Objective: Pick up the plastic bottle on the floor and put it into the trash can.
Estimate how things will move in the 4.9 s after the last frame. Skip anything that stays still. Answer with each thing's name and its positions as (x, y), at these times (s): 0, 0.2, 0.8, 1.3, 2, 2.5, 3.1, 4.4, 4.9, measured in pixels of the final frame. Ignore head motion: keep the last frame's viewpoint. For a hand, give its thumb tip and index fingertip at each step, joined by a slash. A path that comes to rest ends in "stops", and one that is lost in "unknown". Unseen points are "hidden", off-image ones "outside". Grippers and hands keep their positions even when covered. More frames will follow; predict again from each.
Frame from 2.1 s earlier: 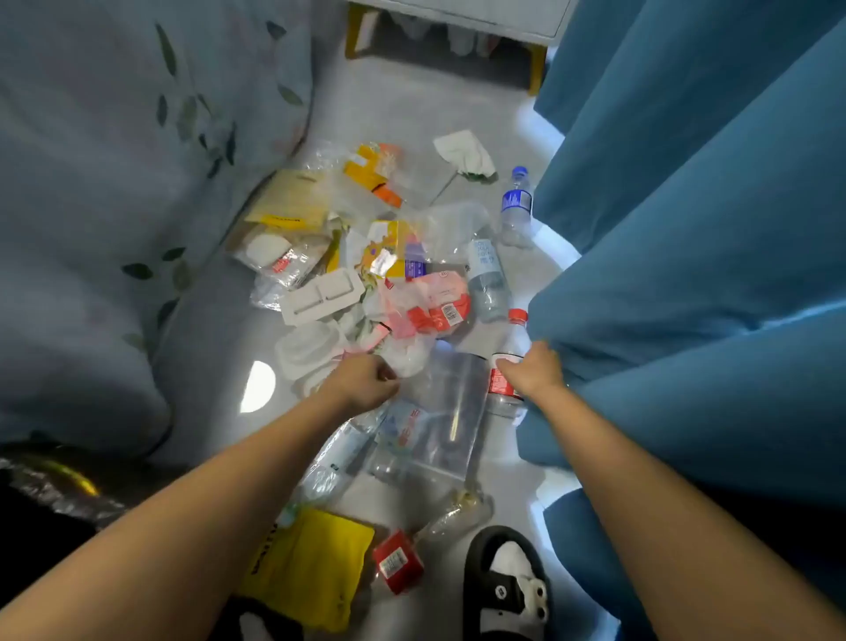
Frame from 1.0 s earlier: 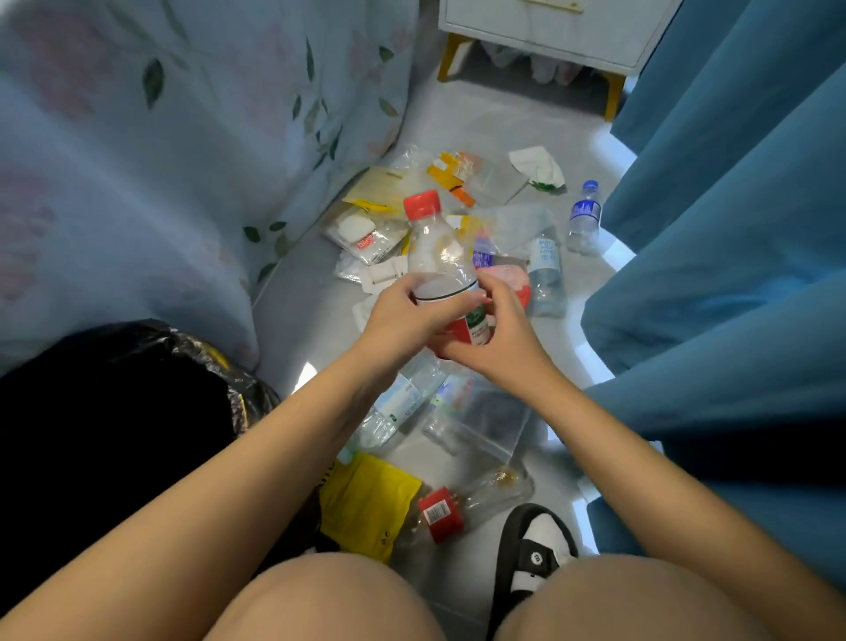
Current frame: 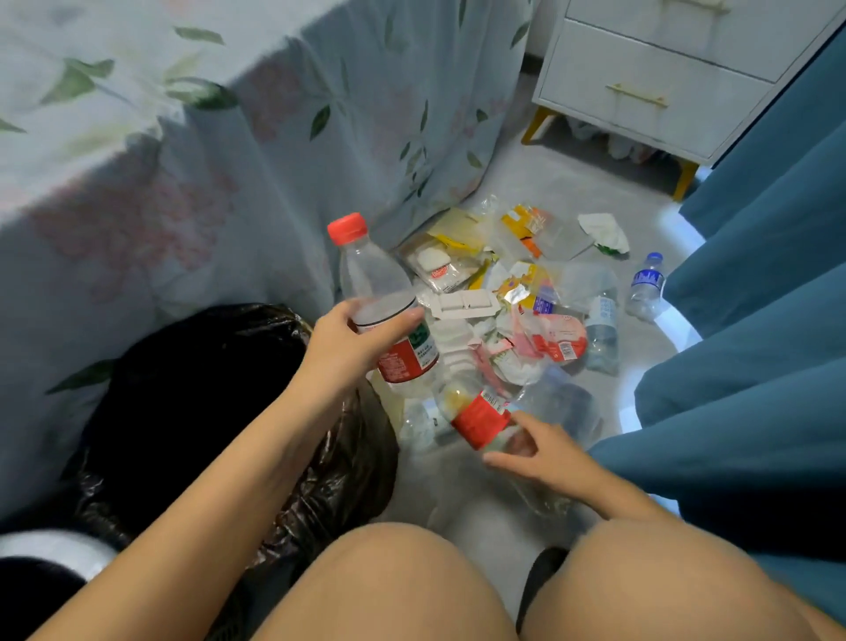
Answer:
red-capped water bottle: (386, 307) (238, 325) outside outside outside outside stops
yellow-capped bottle with red label: (494, 434) (476, 338) outside outside outside (18, 552) outside outside outside
left hand: (422, 312)/(399, 300) (286, 327)/(273, 307) outside outside outside outside/(4, 623) outside (188, 416)/(197, 398) (479, 420)/(479, 424)
right hand: (480, 462)/(490, 426) (468, 377)/(475, 339) outside outside outside outside outside (389, 323)/(378, 318) (536, 373)/(529, 372)

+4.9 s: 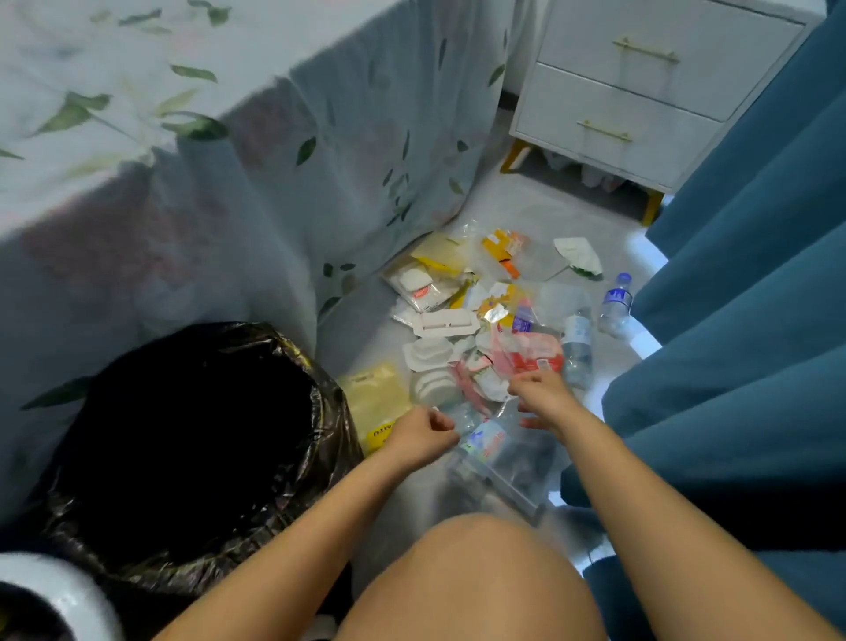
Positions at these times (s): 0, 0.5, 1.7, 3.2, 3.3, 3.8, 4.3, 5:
clear bottle with pale blue cap and label: (456, 423) (428, 431) (430, 391) outside outside outside outside outside
blue-capped bottle with mountain label: (484, 443) (484, 443) (530, 430) (231, 214) outside outside outside outside
clear zip bag: (513, 463) (534, 432) (525, 402) stops
left hand: (458, 435)/(457, 438) (437, 436)/(426, 412) (463, 395)/(440, 377) (65, 328)/(65, 315) outside outside outside outside
right hand: (512, 389)/(505, 387) (508, 409)/(504, 409) (470, 438)/(532, 429) (209, 168)/(243, 184) outside/(43, 139) outside outside outside

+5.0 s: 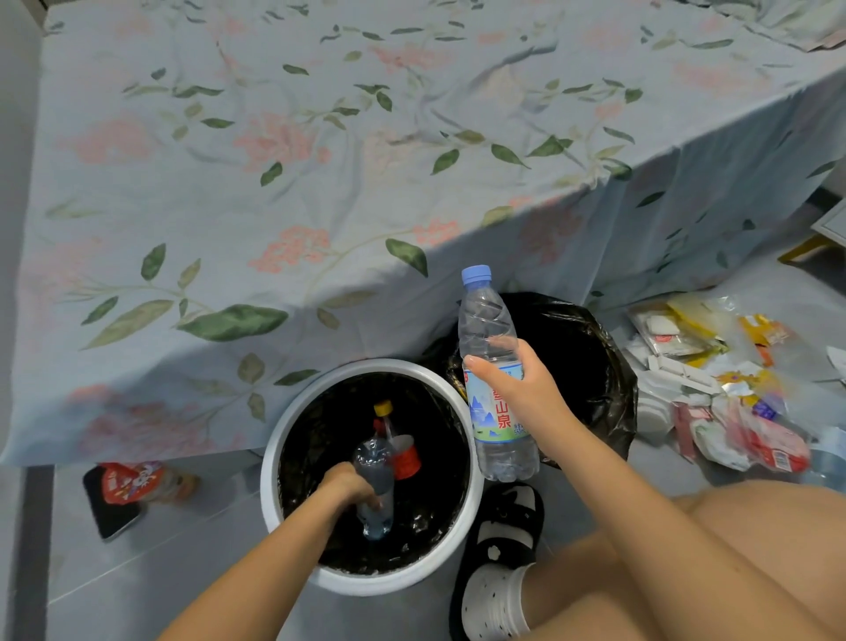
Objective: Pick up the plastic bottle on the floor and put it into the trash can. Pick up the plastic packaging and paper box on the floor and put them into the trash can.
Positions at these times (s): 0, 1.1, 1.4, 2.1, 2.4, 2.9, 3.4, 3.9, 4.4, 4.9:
blue-capped bottle with mountain label: (496, 377) (414, 407) (387, 455) (411, 481) (434, 415) stops
white molded plastic tray: (654, 404) (654, 404) (654, 404) (654, 404) (654, 404) (654, 404) (669, 401) (649, 410) (673, 390) (713, 357)
slim pink paper box: (683, 431) (683, 431) (683, 431) (683, 431) (683, 431) (683, 431) (683, 431) (691, 429) (698, 415) (765, 380)
white plastic bag with green print: (716, 441) (716, 441) (716, 441) (716, 441) (716, 441) (716, 441) (716, 441) (716, 441) (732, 438) (742, 375)
left hand: (388, 503)/(365, 483) (425, 358)/(399, 347) (413, 430)/(387, 410) (449, 458)/(406, 417) (457, 388)/(445, 370) (679, 358)/(676, 357) (688, 408)/(671, 369) (670, 424)/(666, 379) (707, 404)/(673, 385) (751, 350)/(705, 352)
right hand: (470, 357)/(484, 339) (455, 377)/(447, 393) (471, 409)/(462, 405) (487, 411)/(480, 407) (533, 406)/(527, 400) (813, 333)/(797, 327) (811, 394)/(796, 383) (711, 433)/(707, 418) (698, 414)/(704, 418) (754, 384)/(760, 390)

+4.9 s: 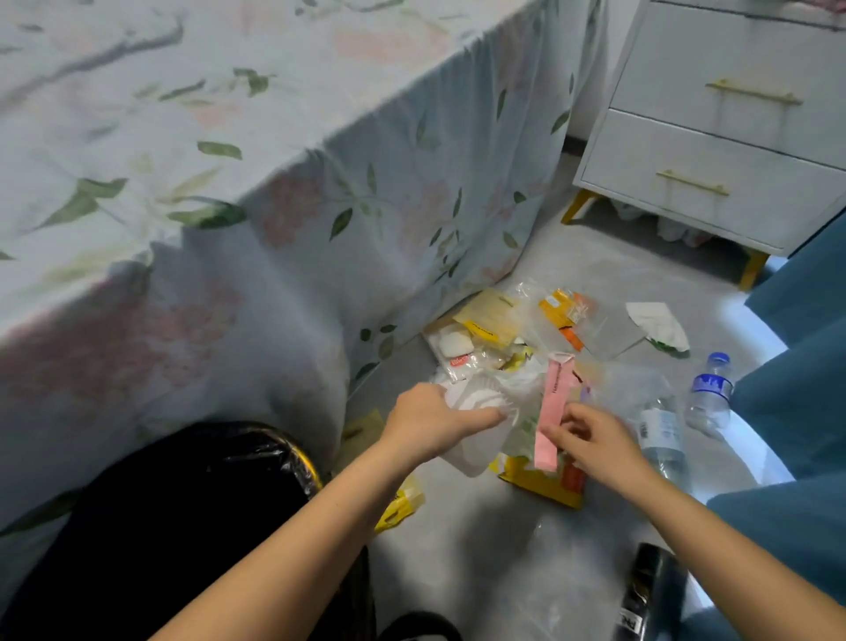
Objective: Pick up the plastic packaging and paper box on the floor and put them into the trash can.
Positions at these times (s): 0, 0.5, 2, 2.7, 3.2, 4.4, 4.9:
white molded plastic tray: (477, 420) (280, 488) hidden hidden hidden hidden hidden
slim pink paper box: (553, 412) (489, 331) (228, 442) (201, 534) (210, 604) outside outside
white plastic bag with green print: (531, 410) (460, 419) (284, 454) (320, 527) (329, 468) (97, 597) (181, 501)
left hand: (504, 409)/(466, 416) (301, 457)/(314, 445) (64, 507)/(63, 475) (172, 491)/(170, 482) (188, 590)/(193, 571) outside outside
right hand: (540, 428)/(547, 437) (457, 360)/(463, 340) (223, 484)/(233, 418) (185, 552)/(189, 491) (240, 477)/(268, 422) outside (32, 598)/(66, 512)

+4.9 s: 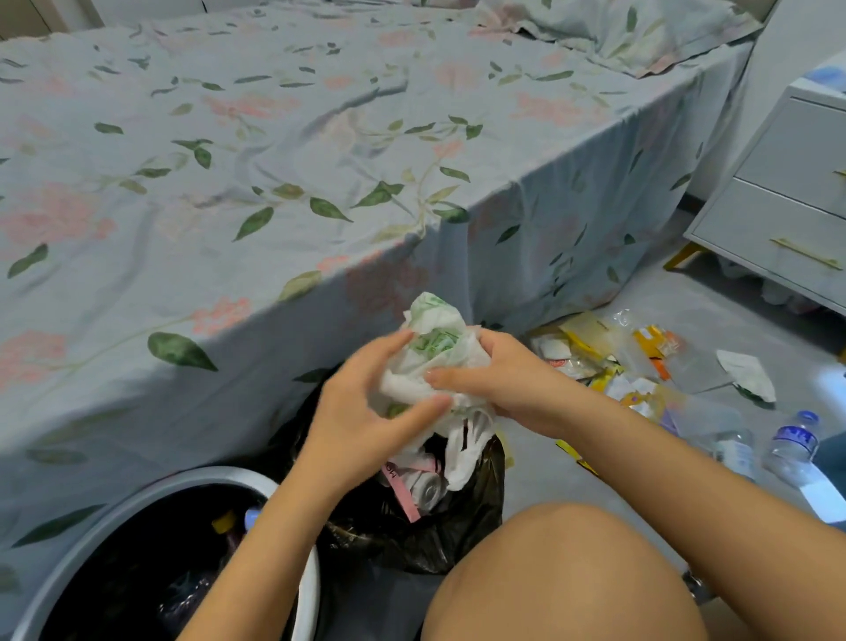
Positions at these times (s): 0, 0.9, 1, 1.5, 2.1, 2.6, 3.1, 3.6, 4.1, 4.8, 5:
white plastic bag with green print: (439, 373) (444, 422) (441, 435) (396, 479) (418, 472) stops
yellow WAITU pouch: hidden hidden hidden (493, 422) (493, 422) (475, 398) (490, 378) (500, 341) (477, 452) (492, 457) (493, 452)
left hand: (444, 394)/(430, 340) (434, 438)/(440, 398) (424, 431)/(430, 403) (383, 465)/(376, 447) (439, 421)/(438, 416) (430, 408)/(431, 410) (420, 417)/(424, 418) (440, 372)/(433, 371) (433, 404)/(441, 391) (462, 435)/(457, 394) (441, 433)/(440, 434)
right hand: (426, 375)/(421, 350) (433, 377)/(423, 391) (444, 393)/(435, 412) (543, 407)/(547, 425) (531, 454)/(536, 454) (487, 438)/(497, 416) (496, 389)/(499, 402) (516, 351)/(506, 343) (508, 387)/(480, 385) (474, 431)/(466, 399) (489, 405)/(487, 372)

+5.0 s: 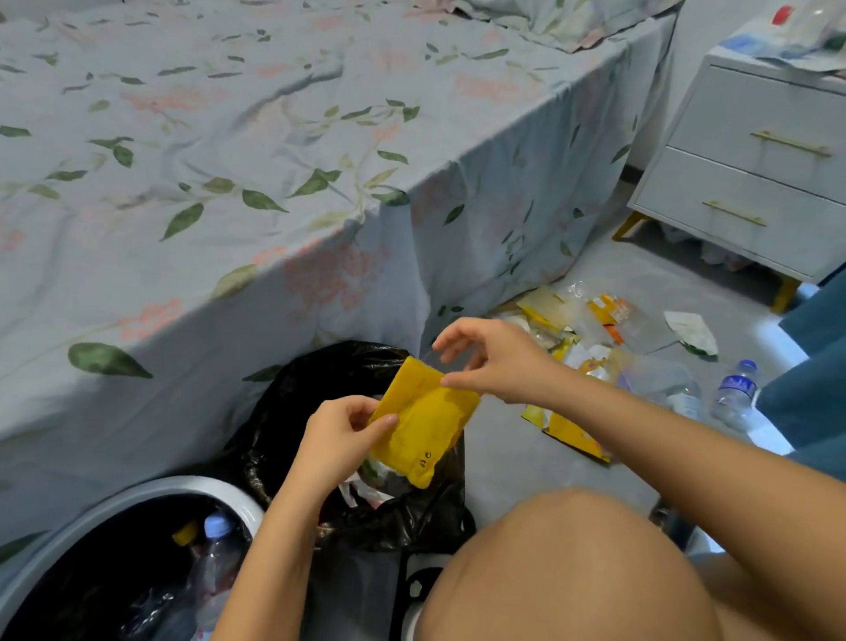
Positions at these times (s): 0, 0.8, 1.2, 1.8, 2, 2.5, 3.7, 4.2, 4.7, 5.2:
yellow WAITU pouch: (423, 422) (376, 472) (385, 475) stops
white cardboard insert: (521, 374) (521, 374) (521, 374) (533, 376) (530, 379) (538, 376) (471, 325) (333, 467) (397, 448) (397, 448)
pink and red plastic wrapper: (628, 429) (628, 429) (628, 429) (628, 429) (628, 429) (626, 430) (575, 252) (442, 350) (415, 373) (380, 441)
left hand: (396, 415)/(395, 417) (344, 451)/(349, 442) (453, 333)/(447, 336) (540, 372)/(512, 356) (531, 380)/(506, 363) (535, 374)/(519, 366) (467, 337)/(460, 317) (331, 480)/(332, 471) (399, 354)/(405, 357) (370, 431)/(364, 425)
right hand: (438, 382)/(434, 350) (524, 359)/(516, 341) (594, 349)/(586, 345) (637, 368)/(632, 358) (642, 386)/(633, 373) (622, 421)/(608, 389) (581, 266)/(577, 246) (461, 356)/(447, 339) (453, 368)/(408, 359) (485, 408)/(479, 397)

